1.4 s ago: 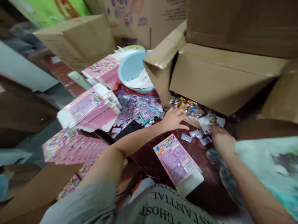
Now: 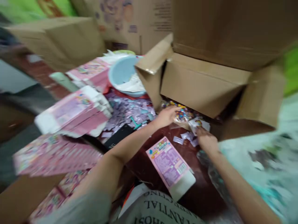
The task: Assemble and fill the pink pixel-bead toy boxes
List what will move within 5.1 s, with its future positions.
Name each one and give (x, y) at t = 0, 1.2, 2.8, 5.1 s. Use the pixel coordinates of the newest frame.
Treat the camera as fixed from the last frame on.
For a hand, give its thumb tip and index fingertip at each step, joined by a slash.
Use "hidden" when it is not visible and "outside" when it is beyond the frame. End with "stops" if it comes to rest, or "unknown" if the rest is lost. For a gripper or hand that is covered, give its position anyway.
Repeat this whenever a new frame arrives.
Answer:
white pattern card: hidden (205, 139) (296, 180) hidden
white paper sheet: hidden (204, 153) (192, 151) (192, 151)
right hand: (200, 133)/(196, 131) (214, 141)/(213, 141) (295, 185)/outside unknown

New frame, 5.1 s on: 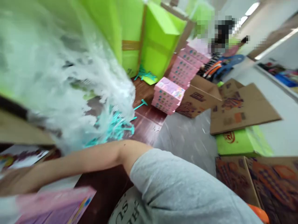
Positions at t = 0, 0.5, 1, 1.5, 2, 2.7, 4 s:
pink toy box: hidden hidden (64, 190) (36, 222) (44, 219) outside outside
teal plastic tool: (140, 105) (135, 108) (112, 131) outside outside (60, 210) hidden

